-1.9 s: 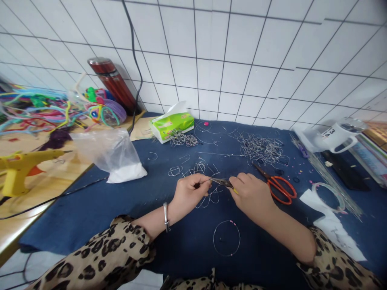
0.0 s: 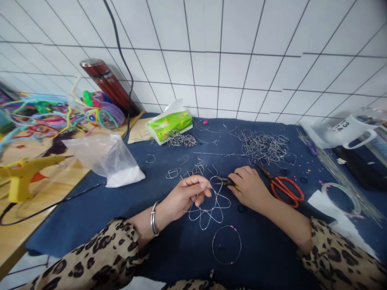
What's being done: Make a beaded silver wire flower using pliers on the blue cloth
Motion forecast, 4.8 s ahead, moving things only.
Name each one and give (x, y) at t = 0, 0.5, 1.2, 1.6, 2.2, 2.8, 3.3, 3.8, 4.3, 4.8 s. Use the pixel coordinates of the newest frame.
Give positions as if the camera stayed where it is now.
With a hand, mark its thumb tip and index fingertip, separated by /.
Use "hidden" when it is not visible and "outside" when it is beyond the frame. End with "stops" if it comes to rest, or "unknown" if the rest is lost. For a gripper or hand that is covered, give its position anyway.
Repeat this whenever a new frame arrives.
beaded silver wire flower: (209, 203) (209, 206) (208, 202) (213, 205) (217, 206) stops
left hand: (207, 184)/(210, 187) (208, 187)/(209, 191) (208, 185)/(210, 188) (213, 187)/(216, 190) (214, 192)/(219, 191) (214, 194)/(216, 199) (216, 197)/(220, 198) (215, 195)/(219, 196) (215, 196)/(220, 194) (213, 193)/(217, 193)
right hand: (231, 186)/(230, 179) (231, 186)/(230, 179) (230, 185)/(229, 181) (227, 191)/(227, 193) (232, 189)/(232, 192) (228, 194)/(228, 195) (228, 191)/(229, 194) (229, 189)/(230, 193) (228, 191)/(230, 194) (230, 190)/(233, 193)

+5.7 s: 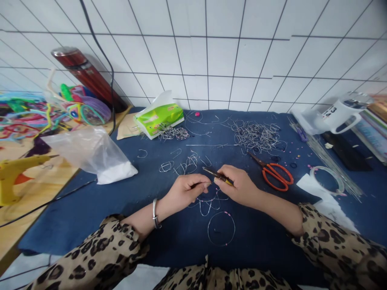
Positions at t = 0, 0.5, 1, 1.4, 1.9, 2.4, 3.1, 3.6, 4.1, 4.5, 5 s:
yellow-handled pliers: (220, 176) (218, 178) (215, 176) (222, 171) (218, 173) (221, 172) (222, 171) (223, 169) (224, 165) (223, 171) (219, 180)
left hand: (207, 185)/(211, 184) (207, 186)/(212, 186) (214, 187)/(212, 195) (205, 173)/(205, 174) (206, 174)/(203, 177) (208, 186)/(203, 184) (208, 182)/(208, 180) (205, 177)/(207, 173) (198, 173)/(203, 168) (200, 193)/(196, 188) (192, 202)/(197, 195)
right hand: (218, 181)/(220, 183) (217, 182)/(218, 184) (211, 182)/(213, 183) (217, 180)/(216, 177) (213, 186)/(213, 177) (217, 187)/(214, 180) (218, 182)/(215, 178) (221, 179)/(218, 174) (221, 177)/(219, 173) (221, 181)/(217, 175) (224, 185)/(212, 181)

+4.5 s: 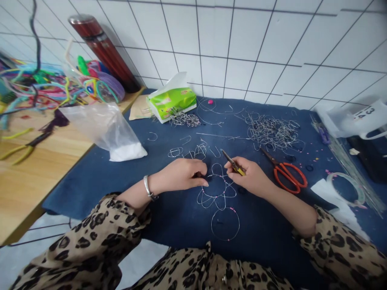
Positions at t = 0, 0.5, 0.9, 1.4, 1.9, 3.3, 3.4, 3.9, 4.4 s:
yellow-handled pliers: (234, 164) (229, 173) (226, 175) (228, 173) (227, 170) (244, 164) stops
left hand: (208, 184)/(204, 179) (199, 192)/(204, 185) (196, 182)/(209, 179) (204, 175)/(211, 174) (207, 175)/(210, 176) (201, 186)/(200, 191) (201, 186)/(199, 191) (200, 177)/(200, 184) (204, 183)/(204, 186)
right hand: (231, 175)/(227, 168) (233, 179)/(221, 174) (235, 181)/(220, 175) (238, 180)/(224, 178) (234, 178)/(222, 175) (226, 195)/(223, 196) (229, 195)/(224, 197) (237, 189)/(228, 196) (238, 191)/(232, 200)

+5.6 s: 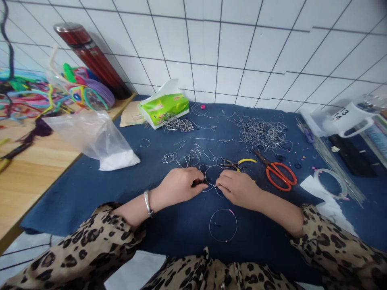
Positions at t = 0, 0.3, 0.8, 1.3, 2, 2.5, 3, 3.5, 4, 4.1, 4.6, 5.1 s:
left hand: (205, 185)/(203, 181) (200, 179)/(201, 181) (201, 177)/(199, 175) (204, 180)/(209, 181) (207, 180)/(208, 180) (208, 187)/(207, 187) (199, 178)/(198, 177) (200, 176)/(198, 176) (199, 176)/(198, 176) (199, 176)/(200, 175) (211, 192)/(213, 188) (209, 190)/(208, 189)
right hand: (221, 186)/(219, 187) (223, 187)/(218, 188) (223, 190)/(219, 191) (218, 189)/(220, 190) (218, 188)/(220, 190) (218, 186)/(219, 187) (217, 186)/(219, 188) (217, 189)/(215, 186) (216, 187)/(214, 180) (225, 177)/(222, 174) (229, 191)/(227, 188) (227, 191)/(229, 191)

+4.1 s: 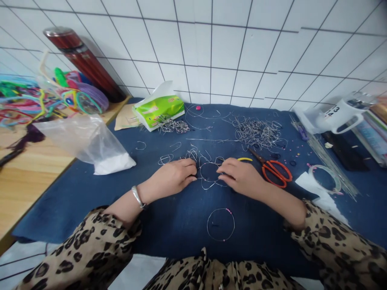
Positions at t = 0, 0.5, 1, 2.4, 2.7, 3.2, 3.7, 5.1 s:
beaded silver wire flower: (209, 172) (211, 171) (210, 173) (208, 178) (207, 179) (208, 181) (209, 183) (214, 186)
left hand: (196, 177)/(196, 176) (208, 192)/(209, 187) (206, 190)/(205, 189) (195, 175)/(193, 175) (200, 186)/(199, 176) (199, 188)/(198, 177) (202, 185)/(206, 169) (206, 186)/(217, 173)
right hand: (221, 177)/(218, 173) (226, 190)/(223, 187) (224, 190)/(226, 191) (223, 182)/(217, 181) (211, 185)/(201, 168) (211, 187)/(206, 168) (226, 180)/(219, 168) (224, 196)/(218, 182)

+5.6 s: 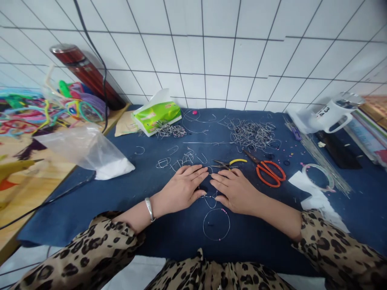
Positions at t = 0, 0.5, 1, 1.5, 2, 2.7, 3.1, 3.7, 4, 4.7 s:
beaded silver wire flower: (209, 187) (209, 188) (207, 190) (209, 190) (208, 189) (209, 191) (210, 192) (203, 190) (203, 190) (203, 194)
left hand: (205, 192)/(211, 174) (202, 182)/(208, 171) (204, 174)/(210, 169) (207, 172)/(211, 171) (206, 172)/(209, 170) (207, 176)/(206, 181) (207, 176)/(207, 181) (202, 201)/(204, 173) (200, 206)/(204, 179) (192, 210)/(198, 182)
right hand: (218, 198)/(211, 183) (219, 199)/(211, 185) (219, 200)/(210, 188) (219, 181)/(216, 172) (211, 171)/(213, 176) (212, 170)/(211, 176) (212, 169)/(211, 174) (209, 198)/(202, 178) (207, 201)/(202, 176) (212, 205)/(205, 177)

